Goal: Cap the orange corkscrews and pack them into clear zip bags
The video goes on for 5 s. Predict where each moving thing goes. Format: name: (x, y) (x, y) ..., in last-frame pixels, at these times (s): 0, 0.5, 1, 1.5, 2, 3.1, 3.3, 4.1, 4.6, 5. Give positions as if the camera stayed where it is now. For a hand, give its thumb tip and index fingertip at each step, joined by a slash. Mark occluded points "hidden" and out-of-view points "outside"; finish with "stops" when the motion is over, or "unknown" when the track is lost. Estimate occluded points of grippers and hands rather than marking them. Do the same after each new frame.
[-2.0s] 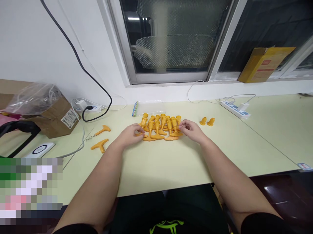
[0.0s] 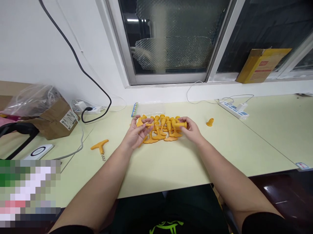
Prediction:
orange T-handle corkscrew: (145, 124) (150, 126) (150, 127) (154, 132) (156, 133) (156, 135) (155, 134) (169, 134) (167, 131) (188, 119)
orange corkscrew cap: (180, 124) (175, 127) (176, 127) (169, 132) (170, 133) (167, 134) (167, 135) (176, 128) (176, 125) (191, 110)
left hand: (147, 125)/(140, 118) (152, 128)/(147, 120) (153, 129)/(148, 122) (157, 131)/(153, 125) (164, 136)/(153, 129) (165, 138)/(154, 131) (161, 134)/(151, 129) (163, 142)/(164, 140) (165, 144)/(164, 131) (117, 134)/(111, 130)
right hand: (180, 127)/(179, 121) (173, 130)/(175, 126) (174, 129)/(175, 126) (169, 136)/(170, 133) (167, 136)/(169, 134) (169, 132)/(169, 131) (168, 135)/(169, 133) (173, 127)/(173, 134) (170, 132)/(167, 134) (187, 117)/(187, 119)

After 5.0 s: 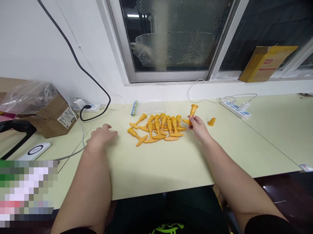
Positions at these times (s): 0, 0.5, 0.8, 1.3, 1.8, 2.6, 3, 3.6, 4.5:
orange corkscrew cap: (194, 109) (186, 117) stops
orange T-handle corkscrew: hidden hidden hidden (113, 144) (118, 125) (149, 131) (153, 132) (156, 136) (155, 134)
orange corkscrew cap: (211, 122) (211, 122) (211, 122) (210, 121) (210, 121) (184, 124) (177, 132) (171, 136) (170, 134)
left hand: (117, 133)/(110, 129) (116, 140)/(118, 132) (117, 139)/(120, 132) (118, 140)/(118, 133) (120, 130)/(121, 124) (158, 131)/(155, 128) (159, 133)/(157, 129) (164, 134)/(159, 128) (163, 135)/(155, 128)
right hand: (189, 116)/(188, 118) (190, 124)/(190, 123) (187, 126)/(187, 124) (202, 119)/(202, 115) (205, 123)/(208, 117) (179, 126)/(181, 120) (173, 134)/(170, 129) (170, 140)/(169, 136) (169, 138)/(169, 132)

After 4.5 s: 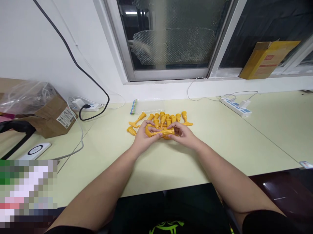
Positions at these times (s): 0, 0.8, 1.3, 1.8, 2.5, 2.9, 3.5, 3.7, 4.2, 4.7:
orange T-handle corkscrew: (154, 133) (155, 134) (156, 136) (154, 134) (153, 132) (155, 133) (190, 118) (198, 127) (200, 130) (198, 137)
orange corkscrew cap: (168, 132) (168, 132) (169, 137) (168, 133) (168, 130) (169, 132) (198, 112) (200, 114) (199, 119) (191, 122)
capped orange corkscrew: (132, 131) (132, 131) (132, 131) (132, 131) (132, 131) (132, 131) (132, 131) (132, 131) (138, 138) (140, 139)
left hand: (163, 134)/(154, 126) (164, 136)/(157, 130) (166, 139)/(156, 133) (165, 135)/(155, 131) (162, 132)/(155, 131) (159, 128)/(154, 127) (142, 124)/(140, 123) (138, 128)/(134, 123) (138, 130)/(139, 126) (140, 134)/(141, 129)
right hand: (168, 137)/(168, 130) (168, 134)/(168, 132) (168, 128)/(170, 136) (166, 137)/(167, 134) (168, 134)/(169, 129) (170, 136)/(169, 133) (195, 113)/(195, 112) (199, 113)/(202, 111) (199, 121)/(197, 117) (189, 124)/(188, 121)

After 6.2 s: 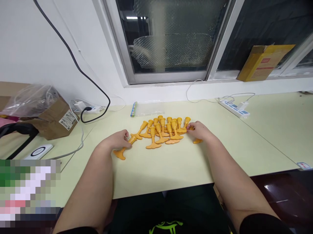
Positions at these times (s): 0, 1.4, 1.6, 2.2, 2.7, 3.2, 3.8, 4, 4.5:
capped orange corkscrew: (126, 147) (140, 143) (140, 143) (140, 143) (140, 143) (140, 143) (140, 143) (140, 143) hidden
clear zip bag with colorful header: (147, 109) (147, 109) (147, 109) (149, 109) (148, 108) (145, 107) (119, 110) (132, 120) (147, 125)
left hand: (130, 147)/(126, 139) (137, 128)/(137, 125) (133, 127)/(133, 117) (135, 119)/(134, 116) (133, 115)/(131, 113) (128, 112)/(127, 109) (133, 117)/(129, 115) (135, 127)/(133, 125) (137, 129)/(137, 132)
right hand: (188, 131)/(187, 130) (187, 129)/(190, 124) (186, 129)/(190, 124) (186, 128)/(189, 123) (186, 129)/(189, 124) (186, 129)/(190, 124) (187, 125)/(191, 119) (183, 122)/(184, 119) (176, 126)/(174, 123)

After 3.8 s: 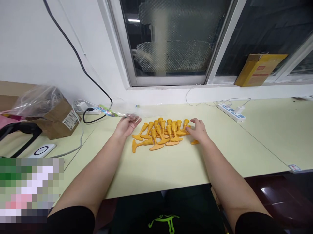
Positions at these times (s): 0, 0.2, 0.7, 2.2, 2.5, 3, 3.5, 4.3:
clear zip bag with colorful header: (122, 112) (135, 122) (149, 127) (160, 133) (162, 135) (165, 139) (171, 146) (171, 135)
left hand: (135, 119)/(131, 117) (138, 129)/(136, 127) (139, 130)/(139, 134) (145, 129)/(142, 126) (144, 129)/(143, 125) (143, 129)/(146, 126) (155, 139)/(155, 130) (159, 135)/(163, 131)
right hand: (187, 127)/(190, 122) (183, 124)/(184, 122) (176, 128)/(174, 125) (178, 134)/(175, 124) (183, 142)/(172, 124) (176, 141)/(169, 139) (170, 150)/(161, 133) (175, 131)/(162, 129)

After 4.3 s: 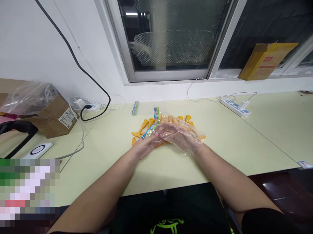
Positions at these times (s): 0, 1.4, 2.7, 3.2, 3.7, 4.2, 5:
orange T-handle corkscrew: (200, 136) (200, 136) (200, 136) (197, 137) (180, 128) (180, 120) (165, 125)
orange corkscrew cap: (192, 125) hidden hidden (192, 125) (192, 120) (193, 117) (178, 126)
clear zip bag with colorful header: (172, 131) (159, 126) (157, 124) (153, 126) (152, 127) (152, 123) (154, 123)
left hand: (159, 132)/(163, 127) (141, 123)/(150, 121) (136, 121)/(146, 119) (136, 123)/(138, 120) (136, 125)/(134, 120) (130, 124)/(132, 119) (136, 123)/(141, 119)
right hand: (177, 127)/(163, 125) (183, 120)/(175, 113) (184, 120)/(183, 115) (191, 129)/(194, 123) (188, 118)/(192, 117) (192, 118)/(195, 115) (173, 129)/(175, 124)

